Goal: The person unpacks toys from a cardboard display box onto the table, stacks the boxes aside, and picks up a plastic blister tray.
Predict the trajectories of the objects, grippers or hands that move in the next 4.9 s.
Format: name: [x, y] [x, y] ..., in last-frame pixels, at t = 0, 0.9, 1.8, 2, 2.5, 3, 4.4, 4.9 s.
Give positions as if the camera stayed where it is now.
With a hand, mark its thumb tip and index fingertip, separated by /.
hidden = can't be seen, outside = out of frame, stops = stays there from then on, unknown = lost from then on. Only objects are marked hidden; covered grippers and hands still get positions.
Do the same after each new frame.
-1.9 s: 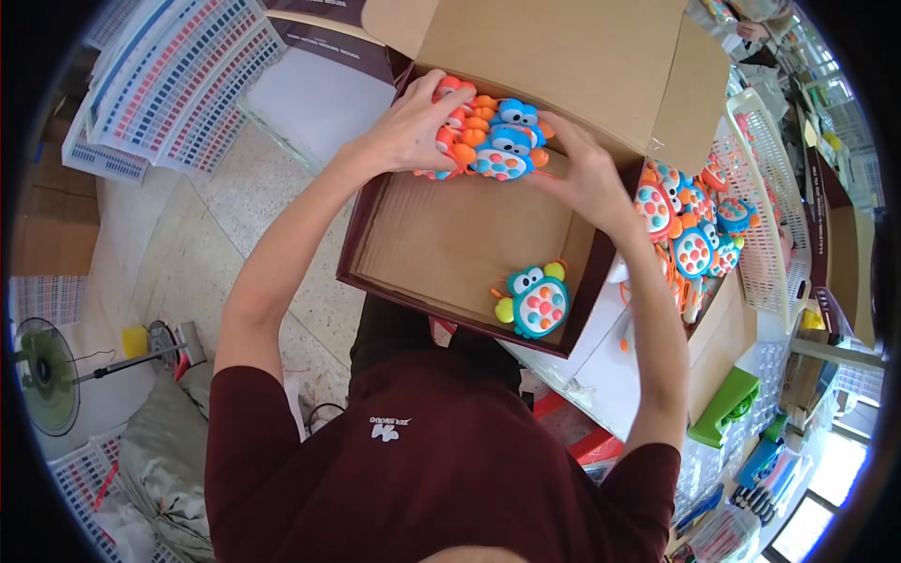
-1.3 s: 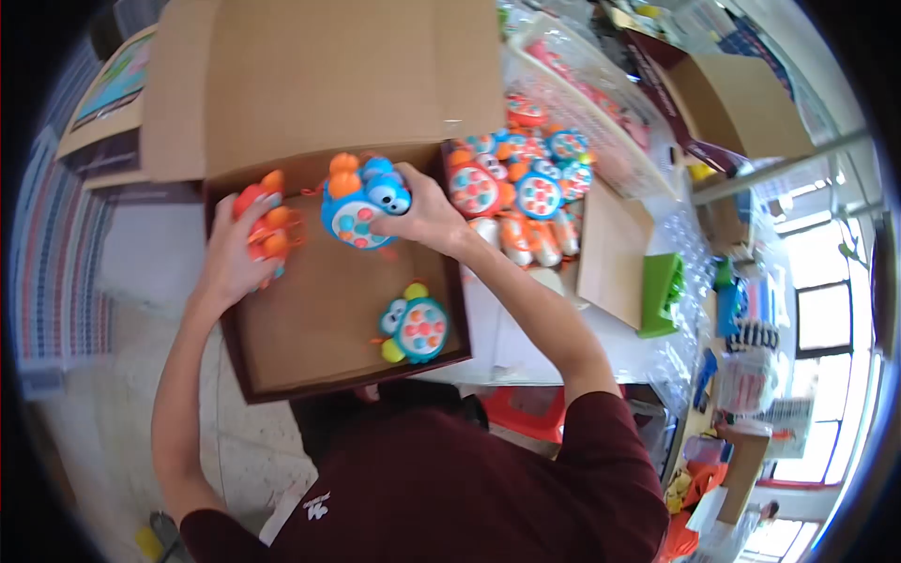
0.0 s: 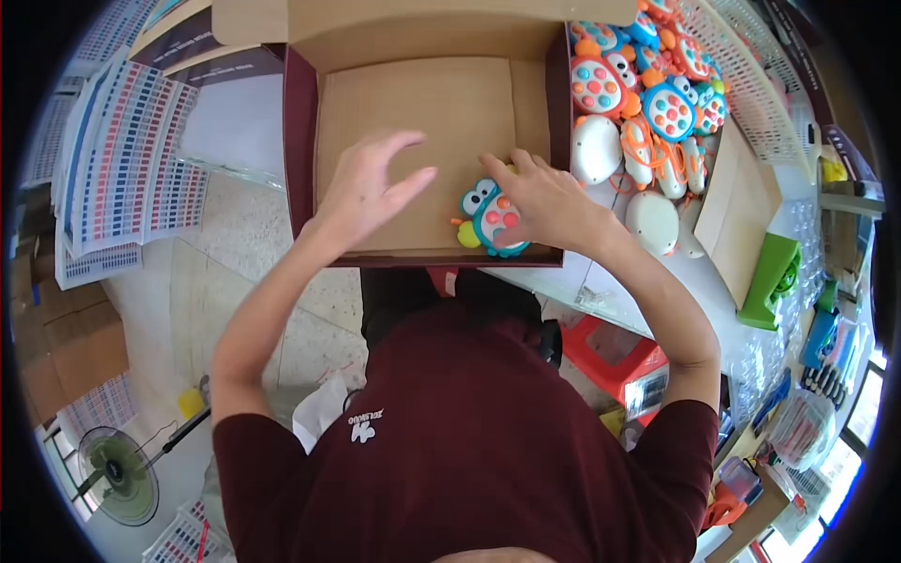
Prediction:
teal crab toy: [497, 221] [577, 112] stops
open cardboard display box: [425, 148] [418, 134] [634, 6] [700, 7] [740, 24] [751, 18] stops
left hand: [424, 169]/[416, 135] [237, 122]/[237, 103] unknown
right hand: [508, 231]/[499, 162] [702, 142]/[706, 118] unknown

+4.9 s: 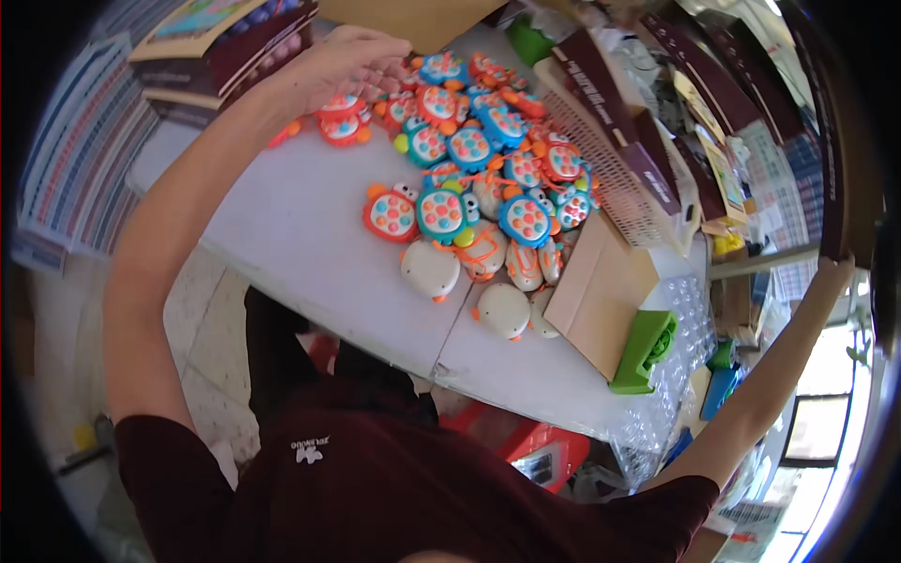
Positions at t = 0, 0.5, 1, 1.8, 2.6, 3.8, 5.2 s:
open cardboard display box: [838, 148] [774, 145] [762, 163] [721, 155] [725, 164] stops
closed printed crab toy box: hidden hidden hidden outside outside [181, 222] [187, 251]
closed printed crab toy box: hidden hidden hidden hidden [488, 63] hidden [359, 267]
left hand: [406, 44]/[401, 56] [238, 166]/[244, 172] [286, 157]/[286, 165] [363, 71]/[363, 84] [423, 23]/[428, 30] [171, 328]/[165, 301] [171, 357]/[179, 344]
right hand: [828, 229]/[824, 222] [783, 225]/[778, 220] [758, 219]/[753, 216] [742, 209]/[733, 210] outside/[698, 16] [241, 415]/[301, 294] [235, 431]/[260, 340]

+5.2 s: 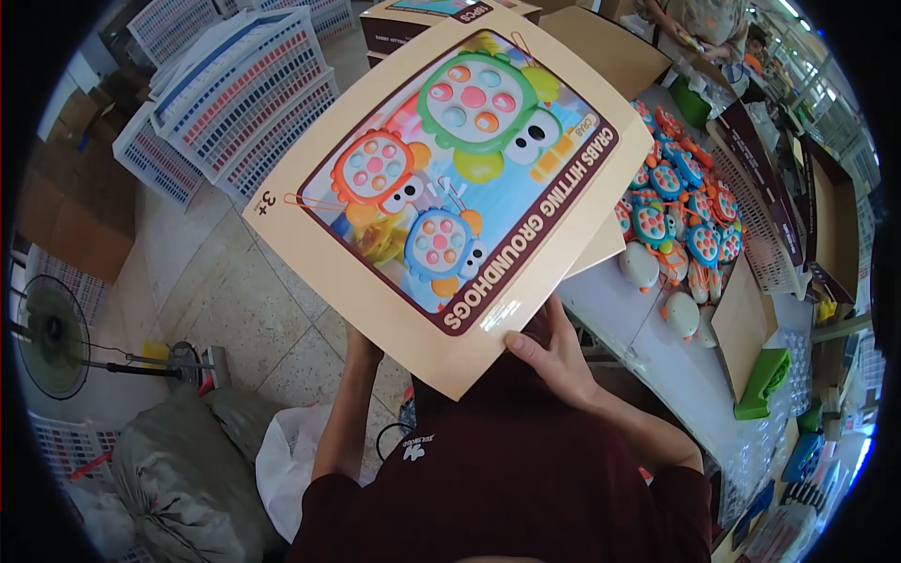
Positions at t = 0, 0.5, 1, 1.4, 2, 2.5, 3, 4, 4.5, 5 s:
closed printed crab toy box: [450, 190] [449, 196] [444, 190] [459, 173] [466, 151] [471, 161] [437, 158] [389, 10] [547, 49] [547, 49]
closed printed crab toy box: [598, 246] [566, 251] [532, 253] [515, 274] [493, 263] [493, 263] [493, 263] [478, 187] [486, 198] [613, 243]
left hand: [366, 289]/[376, 280] [392, 287]/[393, 260] [365, 299]/[371, 276] [341, 255]/[349, 239] [335, 201]/[348, 188] [319, 170]/[327, 155] [194, 144]/[232, 124] outside/[349, 9] [371, 198]/[379, 201] [453, 179]/[455, 150]
right hand: [509, 340]/[531, 275] [543, 325]/[544, 285] [618, 255]/[625, 231] [620, 219]/[628, 194] [603, 229]/[621, 210] [624, 194]/[637, 165] [693, 144]/[687, 108] [590, 279]/[600, 262] [578, 275]/[590, 259] [667, 419]/[672, 382]

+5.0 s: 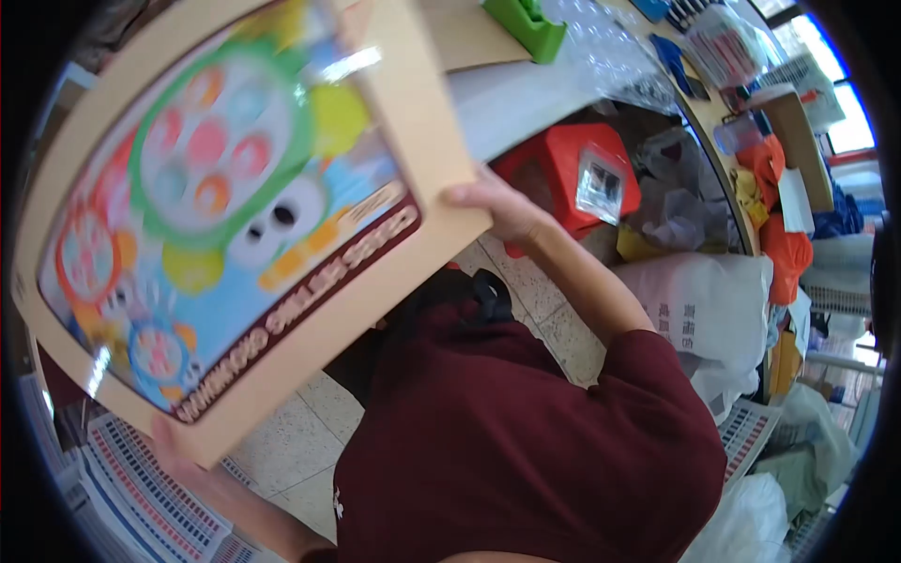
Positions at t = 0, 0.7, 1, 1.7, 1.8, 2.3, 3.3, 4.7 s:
closed printed crab toy box: [232, 211] [688, 221] [652, 223] [620, 172] [616, 169] stops
left hand: [152, 409]/[140, 383] [573, 474]/[723, 453] [575, 506]/outside [330, 264]/[341, 215] [340, 265]/[351, 215] [599, 276]/[636, 230] [574, 354]/[702, 350] [525, 267]/[530, 163]
right hand: [451, 189]/[422, 151] [709, 317]/[695, 299] [681, 305]/[668, 297] [646, 236]/[636, 231] [640, 231]/[631, 227] [639, 231]/[620, 232] [587, 223]/[598, 214] [600, 211]/[614, 206]

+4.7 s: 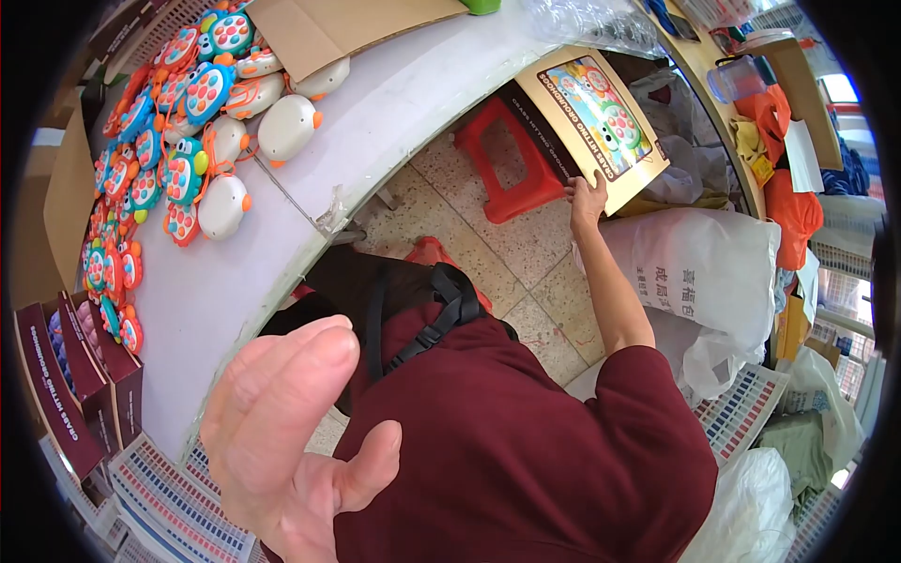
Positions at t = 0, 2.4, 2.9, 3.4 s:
clear plastic blister tray: [591, 24] outside [192, 181] [185, 468]
left hand: [376, 423]/[304, 344] [105, 466]/[105, 456] [129, 507]/[101, 479] [223, 478]/[224, 465]
right hand: [578, 180]/[595, 171] [689, 52]/[685, 38] [566, 73]/outside [259, 500]/[220, 459]

